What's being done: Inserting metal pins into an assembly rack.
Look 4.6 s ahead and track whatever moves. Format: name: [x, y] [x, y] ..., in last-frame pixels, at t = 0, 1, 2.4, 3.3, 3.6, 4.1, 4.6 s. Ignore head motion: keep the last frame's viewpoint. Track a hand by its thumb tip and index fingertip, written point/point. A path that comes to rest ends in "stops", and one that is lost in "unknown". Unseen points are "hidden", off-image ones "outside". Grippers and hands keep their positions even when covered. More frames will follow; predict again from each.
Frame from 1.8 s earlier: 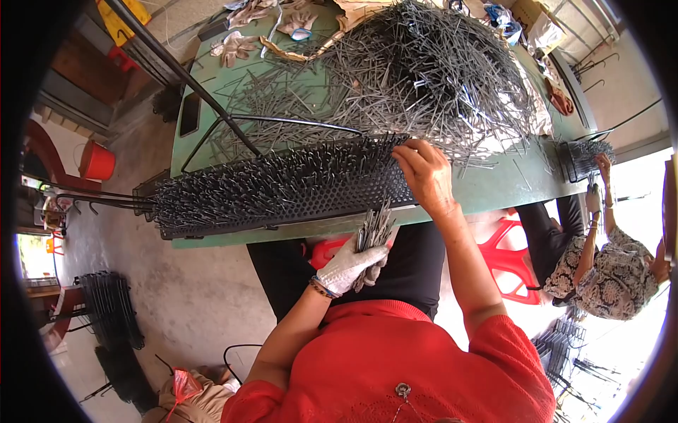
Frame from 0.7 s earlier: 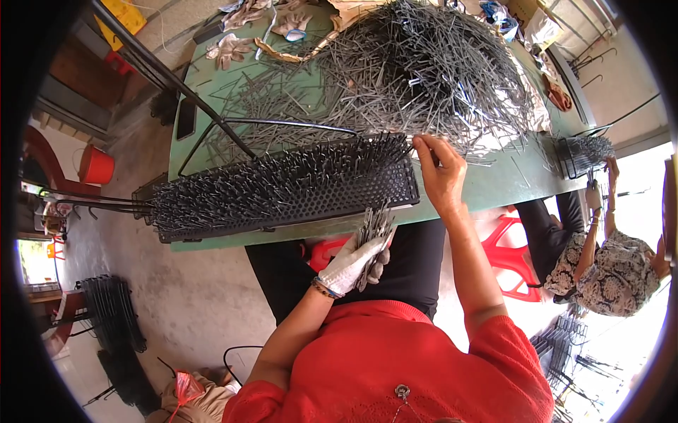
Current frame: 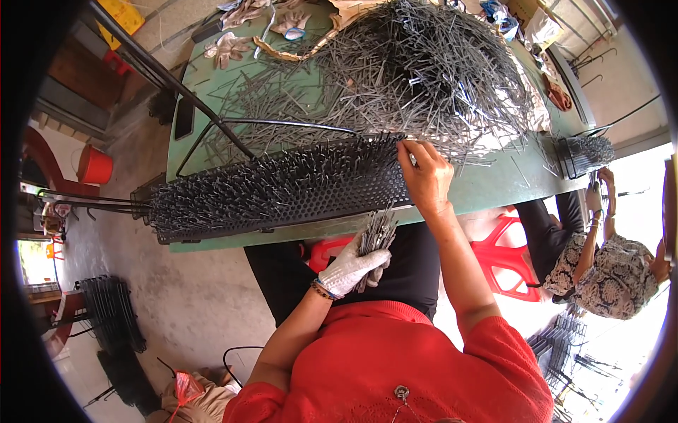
single metal pin: hidden hidden hidden [378, 213] [409, 165] hidden hidden
right hand: [404, 146]/[407, 141] [384, 186]/[390, 184] [371, 162]/[377, 155] [384, 194]/[381, 201] [416, 153]/[413, 156] [391, 153]/[394, 147] [386, 159]/[384, 147]

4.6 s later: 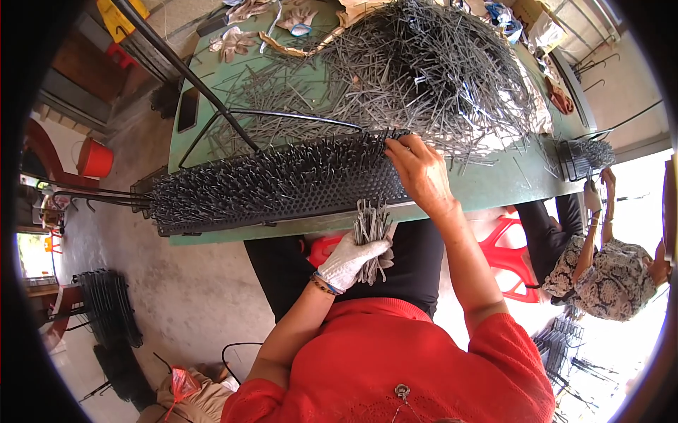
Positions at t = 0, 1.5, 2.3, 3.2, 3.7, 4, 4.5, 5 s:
right hand: [391, 155]/[390, 142] [401, 146]/[403, 142] [382, 158]/[383, 148] [402, 150]/[404, 141] [397, 164]/[395, 155] [397, 157]/[396, 148] [396, 161]/[398, 152] [412, 168]/[408, 165]

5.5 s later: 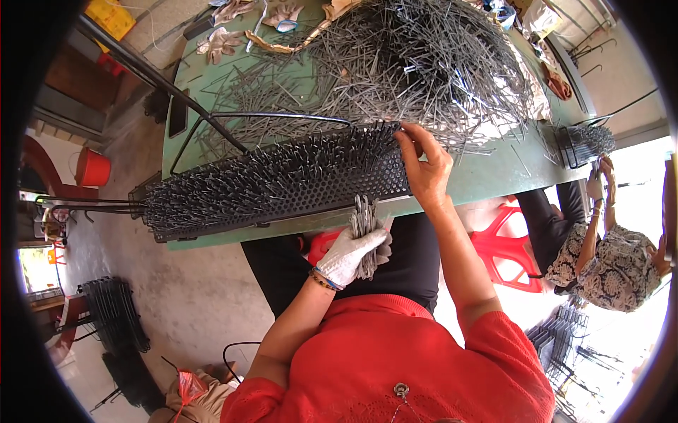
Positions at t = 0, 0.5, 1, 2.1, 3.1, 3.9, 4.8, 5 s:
single metal pin: hidden hidden hidden hidden hidden [394, 193] [405, 149] hidden
right hand: [400, 136]/[405, 123] [388, 143]/[391, 135] [387, 155]/[388, 145] [379, 149]/[387, 145] [388, 191]/[392, 191] [403, 172]/[400, 169] [412, 137]/[410, 129] [402, 141]/[400, 132]

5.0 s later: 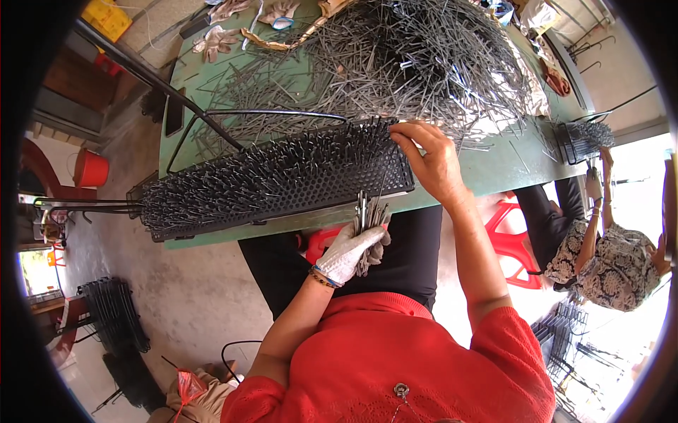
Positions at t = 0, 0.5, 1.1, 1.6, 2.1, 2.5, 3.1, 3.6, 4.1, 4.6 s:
single metal pin: hidden hidden hidden [374, 191] [374, 190] [376, 207] [396, 141] hidden hidden hidden
right hand: [399, 137]/[396, 128] [395, 140]/[392, 129] [398, 141]/[395, 129] [398, 139]/[396, 127] [393, 144]/[392, 134] [391, 165]/[392, 160] [401, 134]/[403, 125] [394, 136]/[396, 125] [390, 143]/[392, 131] [381, 148]/[381, 137]

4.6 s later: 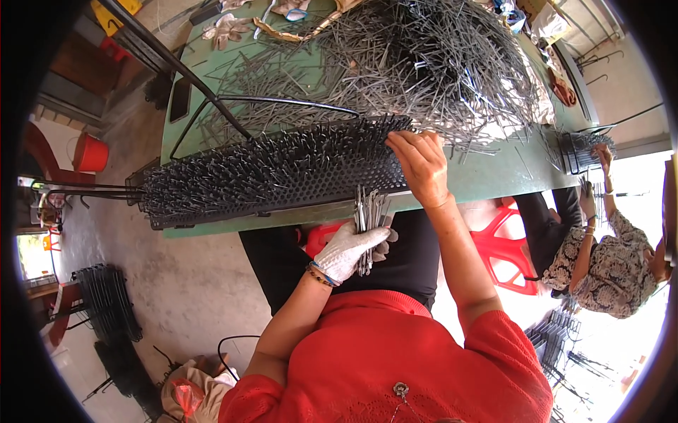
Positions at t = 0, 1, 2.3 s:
bundle of metal pins: [369, 224] [353, 226] [340, 235]
left hand: [382, 230]/[389, 225] [367, 226]/[375, 221] [350, 235]/[359, 234]
right hand: [393, 146]/[394, 134] [377, 187]/[377, 184] [363, 151]/[364, 143]

